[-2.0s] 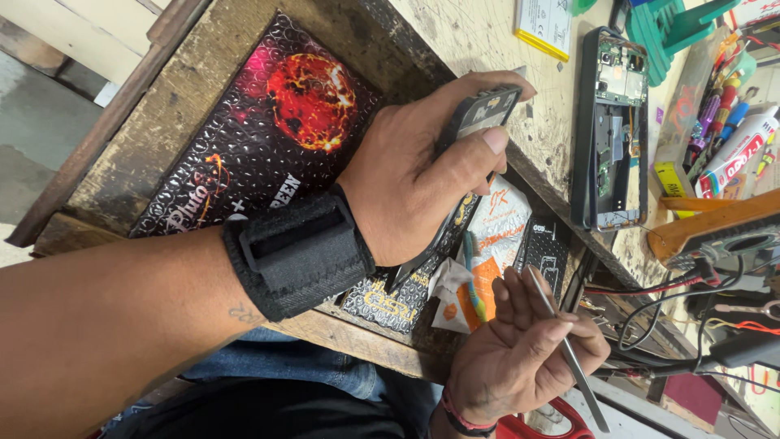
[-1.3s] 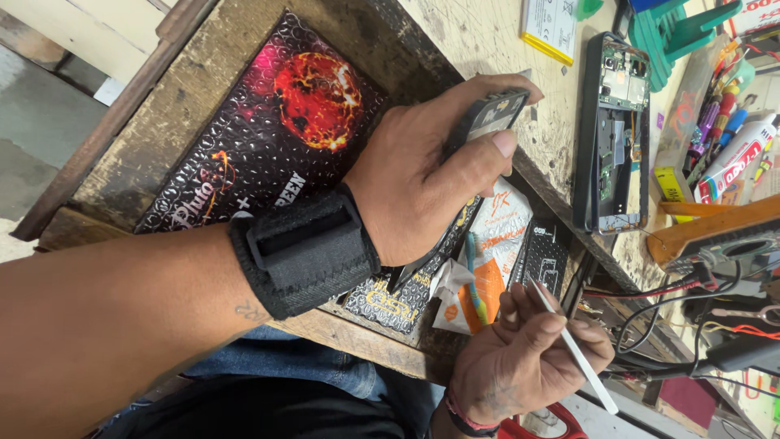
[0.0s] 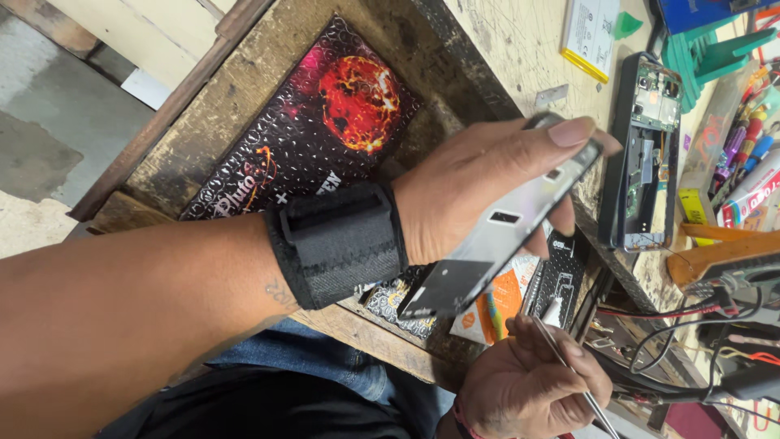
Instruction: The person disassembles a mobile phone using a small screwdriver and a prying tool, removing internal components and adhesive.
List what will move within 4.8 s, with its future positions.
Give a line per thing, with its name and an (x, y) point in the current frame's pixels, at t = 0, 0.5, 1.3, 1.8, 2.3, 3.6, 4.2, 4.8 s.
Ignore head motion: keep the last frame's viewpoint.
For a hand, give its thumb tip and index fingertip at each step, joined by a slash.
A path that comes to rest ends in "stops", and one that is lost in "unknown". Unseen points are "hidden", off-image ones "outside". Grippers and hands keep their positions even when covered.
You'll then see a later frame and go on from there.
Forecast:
black phone frame with silver inner plate: (502, 222) (499, 247) (490, 263) (486, 273) (467, 304) (508, 298) (499, 294) (489, 294)
metal tweezers: (578, 383) (562, 373) (550, 378) (561, 380) (610, 345) (617, 381) (682, 403) (599, 370)
left hand: (575, 124)/(611, 154) (589, 97)/(629, 183) (573, 133)/(617, 209) (578, 147)/(613, 222) (582, 211)/(582, 267) (536, 262)/(542, 249) (513, 268)/(532, 249) (505, 264)/(527, 244)
right hand: (580, 384)/(569, 354) (550, 368)/(564, 357) (539, 374)/(550, 359) (561, 382)/(571, 365) (587, 275)/(603, 270) (611, 315)/(619, 325) (680, 386)/(711, 358) (587, 327)/(588, 311)

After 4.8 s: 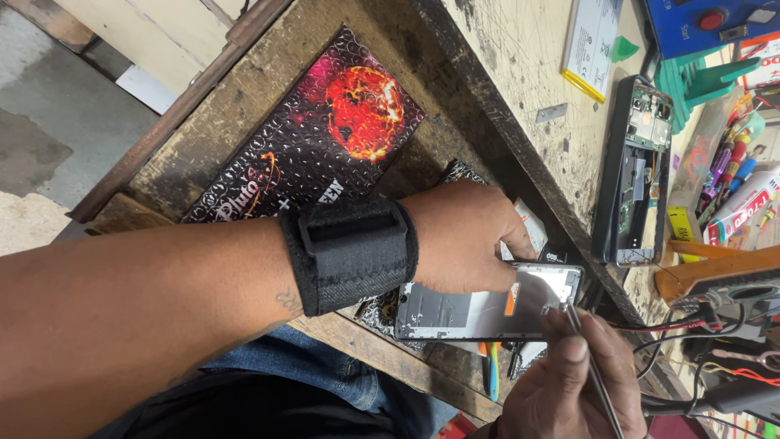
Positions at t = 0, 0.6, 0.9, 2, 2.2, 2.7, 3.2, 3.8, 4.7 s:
metal tweezers: (597, 380) (568, 353) (566, 352) (562, 353) (563, 353) (566, 354) (560, 353) stops
right hand: (583, 338)/(584, 322) (538, 308)/(577, 336) (530, 305)/(576, 329) (529, 300)/(549, 313) (532, 299)/(546, 315) (534, 297)/(547, 317) (529, 299)/(541, 316) stops

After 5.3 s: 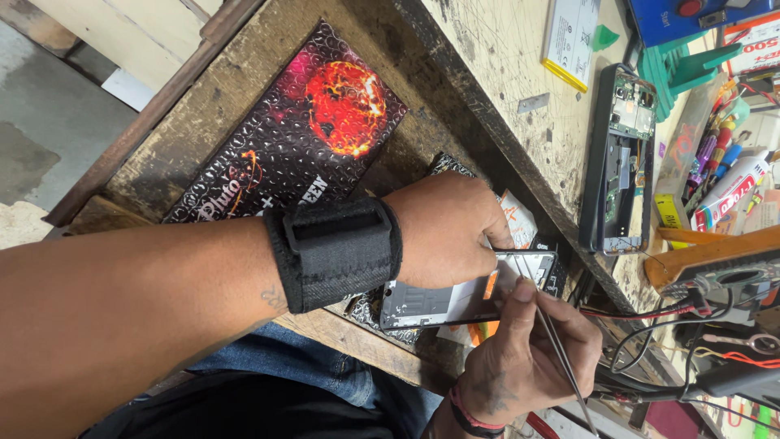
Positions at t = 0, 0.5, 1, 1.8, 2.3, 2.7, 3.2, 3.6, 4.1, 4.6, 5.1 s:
black phone frame with silver inner plate: (468, 295) (469, 293) (474, 296) (489, 302) (488, 306) (485, 306) (481, 302) (479, 301) (475, 298) (474, 302) (471, 307)
metal tweezers: (556, 341) (556, 341) (566, 356) (586, 367) (583, 370) (579, 369) (575, 364) (573, 363) stops
left hand: (486, 261)/(503, 250) (486, 260)/(504, 247) (501, 270)/(509, 249) (524, 238)/(511, 242) (530, 255)/(509, 239) (519, 253)/(515, 247) (511, 261)/(507, 254) (512, 251)/(509, 246) (514, 240)/(507, 225) (492, 257)/(499, 252) (507, 264)/(509, 252)
right hand: (527, 287)/(543, 303) (529, 289)/(543, 304) (547, 305)/(556, 319) (593, 331)/(592, 321) (579, 331)/(589, 330) (577, 331)/(588, 325) (570, 327)/(581, 322) (568, 323)/(579, 319) (564, 319)/(573, 317) stops

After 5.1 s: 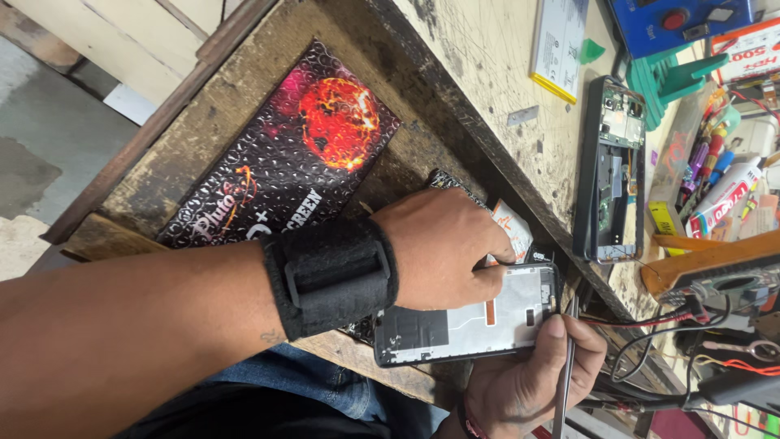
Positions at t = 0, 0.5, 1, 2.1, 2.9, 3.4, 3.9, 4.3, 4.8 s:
black phone frame with silver inner plate: (467, 318) (451, 316) stops
metal tweezers: (565, 372) (601, 386) (569, 371) (547, 347) (560, 346) (572, 342) stops
left hand: (502, 276)/(504, 264) (489, 264)/(464, 270) (482, 277)/(465, 272) (482, 289)/(470, 265) (480, 289)/(465, 265) (482, 291)/(477, 270) (483, 293)/(481, 268) (484, 294)/(483, 267) (485, 293)/(486, 263)
right hand: (554, 330)/(565, 329) (618, 376)/(648, 337) (562, 329)/(568, 315) (510, 290)/(531, 311) (521, 287)/(544, 307) (528, 285)/(555, 302) (545, 285)/(566, 306) stops

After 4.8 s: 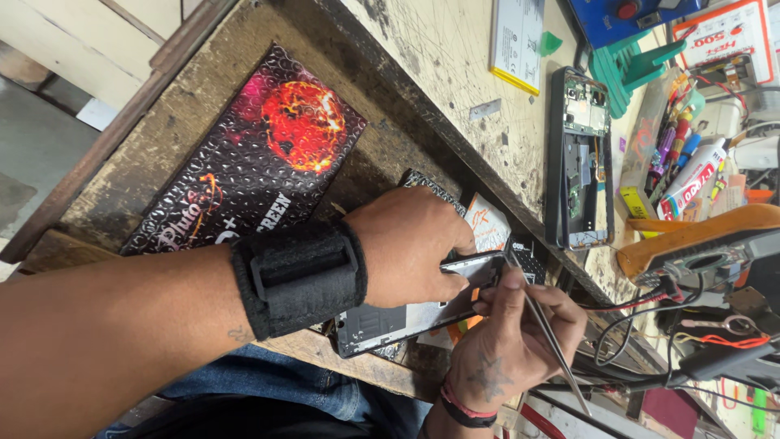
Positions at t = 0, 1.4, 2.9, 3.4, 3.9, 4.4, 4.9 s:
black phone frame with silver inner plate: (422, 310) (420, 308) (450, 309) (456, 343) (452, 371) stops
metal tweezers: (548, 332) (547, 334) (586, 377) (593, 371) (615, 385) (606, 378) (600, 367)
left hand: (458, 288)/(458, 258) (457, 284)/(457, 259) (485, 253)/(475, 246) (477, 263)/(465, 253) (454, 279)/(436, 271) (448, 300)/(426, 273) (446, 298)/(432, 271)
right hand: (516, 275)/(537, 295) (513, 272)/(530, 288) (547, 328)/(516, 320) (537, 340)/(513, 315) (549, 364)/(539, 333) (515, 356)/(503, 329) (526, 358)/(510, 327)

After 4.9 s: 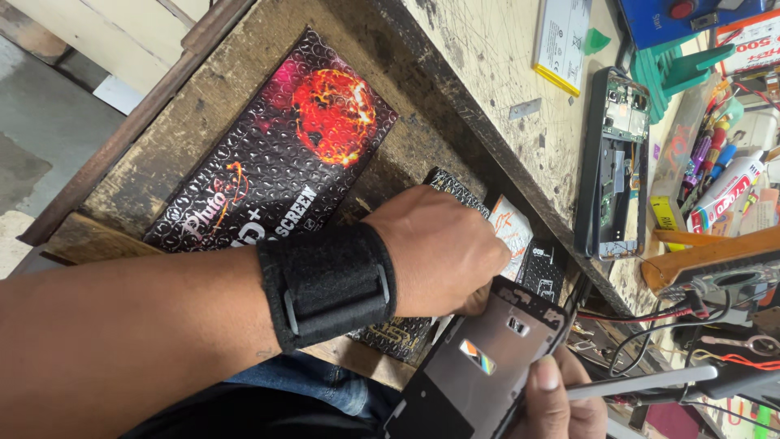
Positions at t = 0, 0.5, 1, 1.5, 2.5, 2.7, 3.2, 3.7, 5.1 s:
black phone frame with silver inner plate: (467, 376) (473, 360) (460, 353) (465, 348) (461, 345) (470, 343) (472, 343) (462, 345) (433, 331)
metal tweezers: (628, 384) (592, 364) (576, 360) (577, 364) (578, 365) (581, 349) (572, 342) (567, 333) (569, 358)
left hand: (472, 304)/(457, 274) (480, 262)/(464, 256) (490, 254)/(477, 245) (494, 237)/(495, 222) (491, 263)/(510, 243) (508, 255)/(500, 245) (513, 246)/(491, 238) (507, 272)/(492, 257) (493, 272)/(486, 258)
right hand: (549, 369)/(531, 335) (556, 354)/(533, 322) (538, 340)/(507, 313) (542, 345)/(512, 305) (540, 345)/(516, 312) (545, 330)/(513, 295) (544, 321)/(509, 297) (528, 313)/(501, 307) (533, 320)/(551, 318)

